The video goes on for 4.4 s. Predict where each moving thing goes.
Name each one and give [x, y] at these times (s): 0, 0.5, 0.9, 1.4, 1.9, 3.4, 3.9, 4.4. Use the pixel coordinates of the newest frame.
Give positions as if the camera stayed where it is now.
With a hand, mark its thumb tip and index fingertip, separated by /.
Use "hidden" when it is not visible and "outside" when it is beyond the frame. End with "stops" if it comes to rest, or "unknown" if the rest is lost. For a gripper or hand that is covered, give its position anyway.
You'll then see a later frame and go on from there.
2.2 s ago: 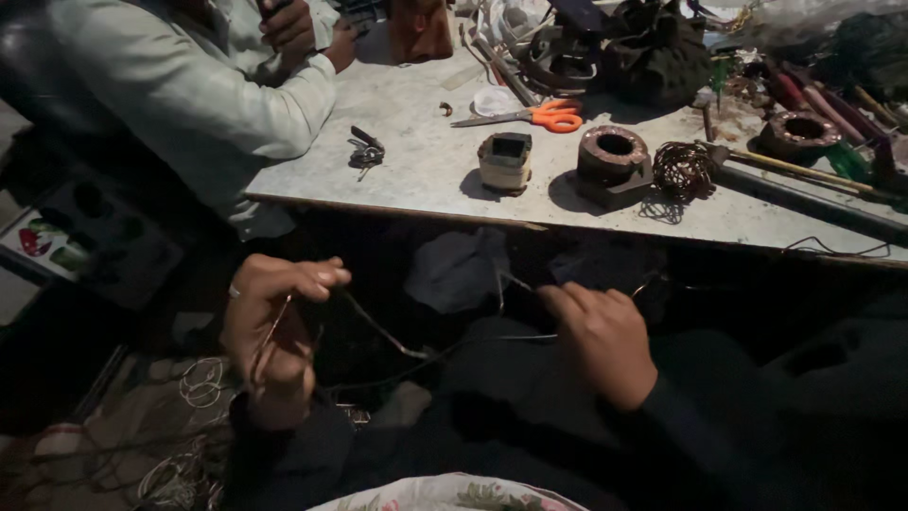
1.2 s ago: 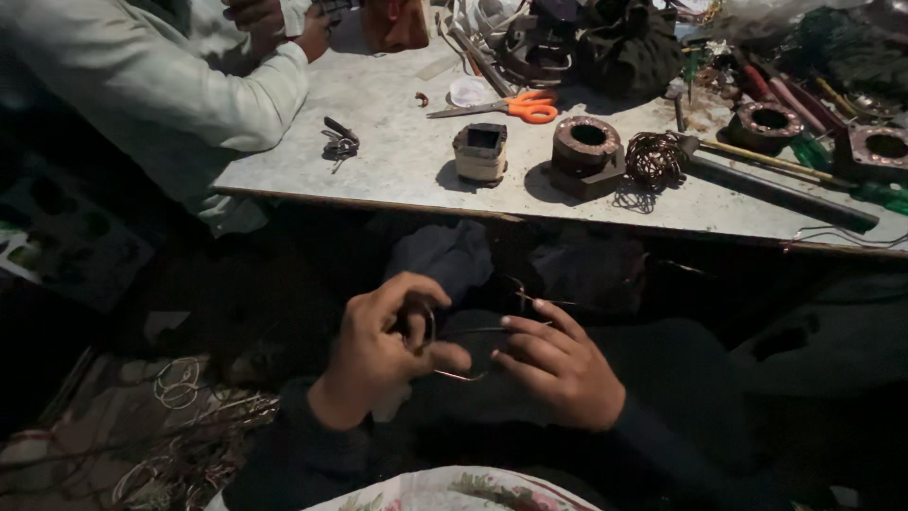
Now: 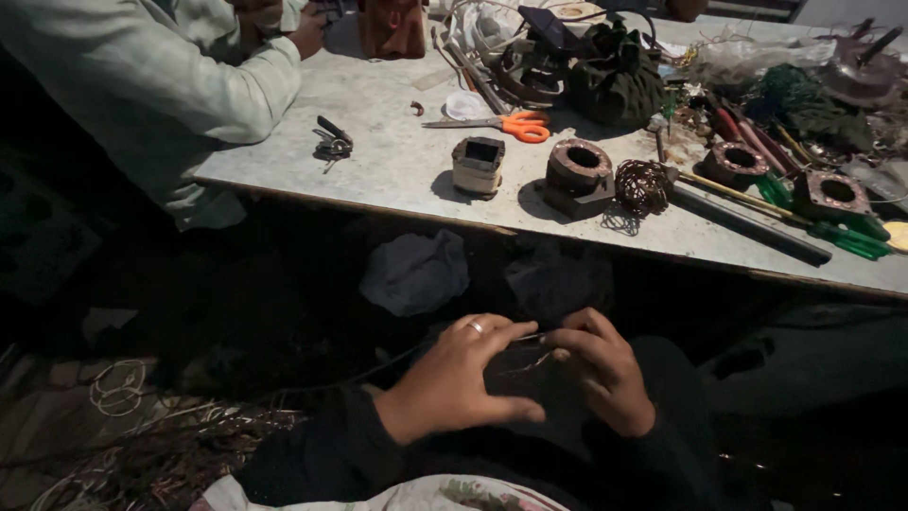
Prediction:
copper wire bundle: [519, 363] [509, 378] [502, 385] [510, 384] [495, 326] [526, 341] [574, 384] [560, 368]
left hand: [538, 418]/[531, 323] [537, 429]/[513, 376] [518, 428]/[490, 392] [533, 407]/[532, 384] [488, 325]/[500, 298] [554, 344]/[545, 344] [586, 458]/[594, 350] [593, 408]/[585, 334]
right hand: [554, 355]/[547, 339] [531, 382]/[538, 367] [532, 391]/[535, 371] [539, 380]/[534, 343] [504, 415]/[533, 326] [511, 435]/[511, 399] [568, 406]/[599, 351] [579, 383]/[595, 339]

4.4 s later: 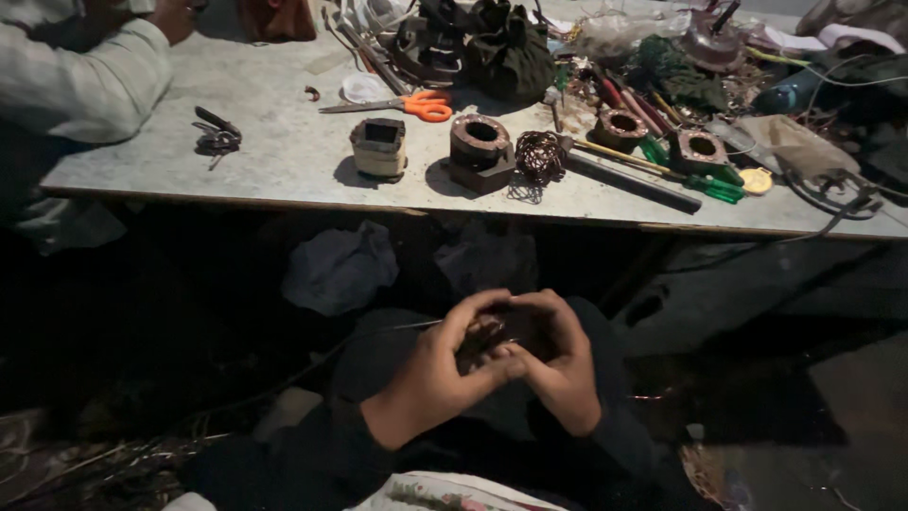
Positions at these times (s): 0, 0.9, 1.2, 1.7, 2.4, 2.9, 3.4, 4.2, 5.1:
copper wire bundle: [485, 338] [477, 333] [475, 351] [450, 352] [360, 266] [469, 320] [487, 361] [398, 282] [394, 293]
left hand: [518, 369]/[505, 301] [513, 378]/[487, 290] [508, 366]/[472, 280] [480, 364]/[487, 322] [375, 275]/[378, 238] [494, 377]/[472, 306] [501, 406]/[480, 368] [374, 261]/[401, 251] [382, 279]/[385, 250]
right hand: [505, 349]/[515, 305] [523, 344]/[519, 278] [490, 351]/[492, 304] [479, 396]/[477, 333] [460, 393]/[432, 366] [475, 389]/[481, 370] [494, 369]/[503, 319] [497, 337]/[494, 293] [447, 393]/[425, 337]

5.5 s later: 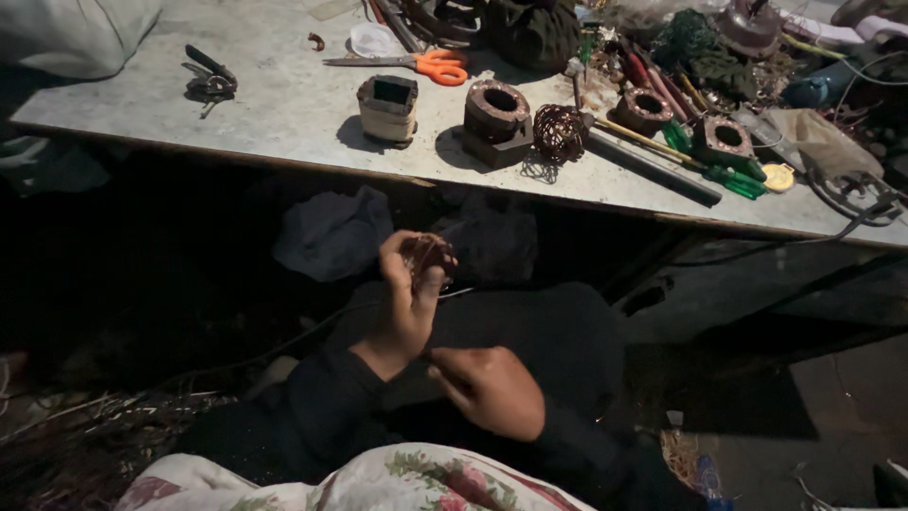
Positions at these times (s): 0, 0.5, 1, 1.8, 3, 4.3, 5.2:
copper wire bundle: [428, 261] [449, 268] [474, 299] [483, 316] [451, 292] [437, 286] [508, 341]
left hand: [440, 270]/[425, 237] [469, 277]/[457, 246] [485, 307]/[492, 289] [496, 347]/[500, 306] [434, 273]/[483, 251] [428, 290]/[431, 252] [489, 354]/[502, 346]
right hand: [433, 378]/[431, 363] [438, 383]/[442, 371] [472, 369]/[480, 340] [503, 342]/[509, 310] [525, 298]/[526, 281] [470, 333]/[474, 335] [510, 320]/[478, 320]

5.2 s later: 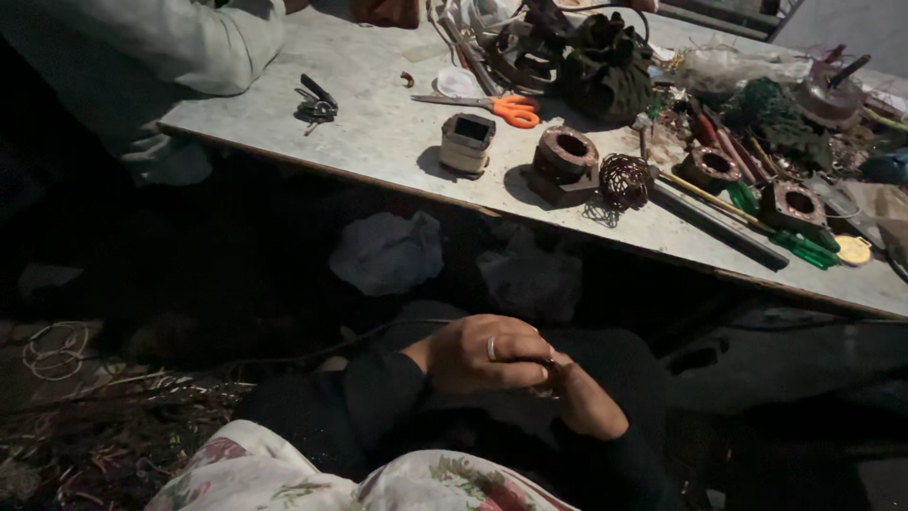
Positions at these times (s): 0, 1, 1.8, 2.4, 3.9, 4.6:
copper wire bundle: [545, 375] [528, 323] [502, 284] [467, 250] [530, 329] [544, 364]
left hand: [528, 382]/[543, 375] [561, 353]/[540, 309] [525, 267]/[502, 243] [493, 244]/[468, 222] [538, 344]/[543, 318] [550, 416]/[532, 378]
right hand: [548, 355]/[514, 351] [519, 376]/[549, 315] [605, 330]/[602, 305] [497, 375]/[485, 327] [519, 382]/[515, 356] [537, 378]/[562, 329]

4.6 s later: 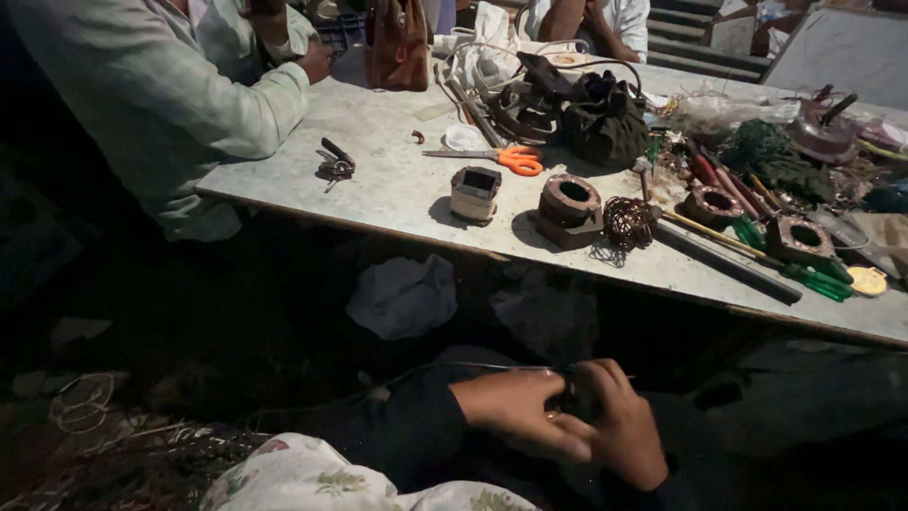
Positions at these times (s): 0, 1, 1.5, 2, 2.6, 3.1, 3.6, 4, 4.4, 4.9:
copper wire bundle: [563, 400] [555, 391] [525, 341] [517, 332] [558, 400] [579, 392] [568, 401] [522, 302] [521, 298] [568, 360]
left hand: [573, 453]/[553, 416] [558, 385]/[589, 384] [519, 294]/[556, 290] [497, 285]/[512, 284] [599, 415]/[587, 377] [594, 425]/[604, 388] [585, 441]/[608, 393] [557, 328]/[543, 281] [554, 316]/[532, 274] [575, 387]/[571, 346]
right hand: [558, 415]/[579, 364] [761, 429]/[701, 404] [627, 388]/[615, 382] [505, 425]/[520, 392] [515, 437]/[504, 422] [547, 426]/[533, 426] [550, 432]/[535, 418] [592, 442]/[565, 388] [594, 462]/[578, 432] [602, 457]/[593, 424]

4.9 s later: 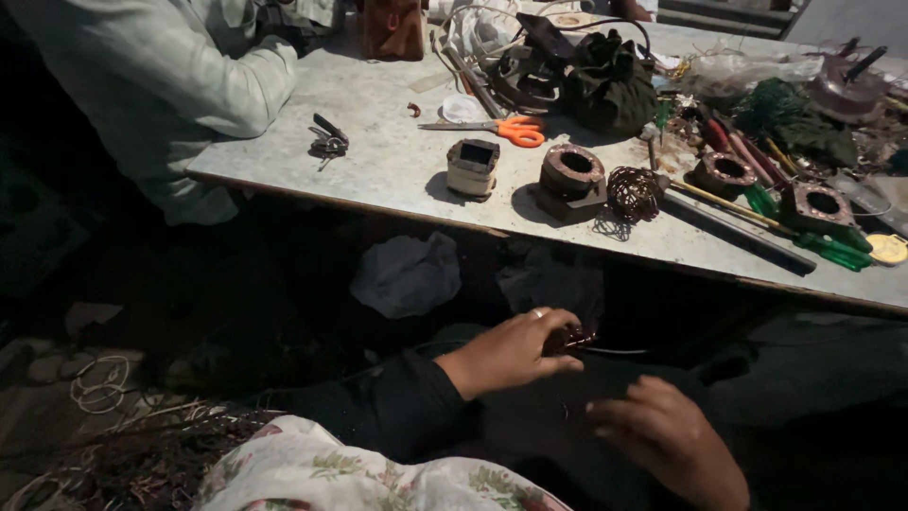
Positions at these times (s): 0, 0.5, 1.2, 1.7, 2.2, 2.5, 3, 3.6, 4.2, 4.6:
copper wire bundle: [570, 339] [576, 408] [594, 463] [586, 397] [590, 368] [594, 354] [579, 350] [540, 332] [562, 328] [573, 352]
left hand: [578, 367]/[574, 324] [576, 468]/[593, 403] [577, 505]/[614, 466] [590, 445]/[597, 406] [588, 413]/[589, 339] [590, 390]/[587, 328] [589, 392]/[583, 327] [544, 329]/[553, 298] [568, 328]/[565, 299] [578, 368]/[586, 281]
right hand: [604, 438]/[595, 405] [632, 402]/[614, 367] [607, 421]/[581, 396] [627, 378]/[632, 324] [620, 393]/[638, 324] [602, 380]/[645, 309] [592, 378]/[631, 310] [535, 395]/[598, 316] [554, 387]/[588, 324] [583, 393]/[585, 346]

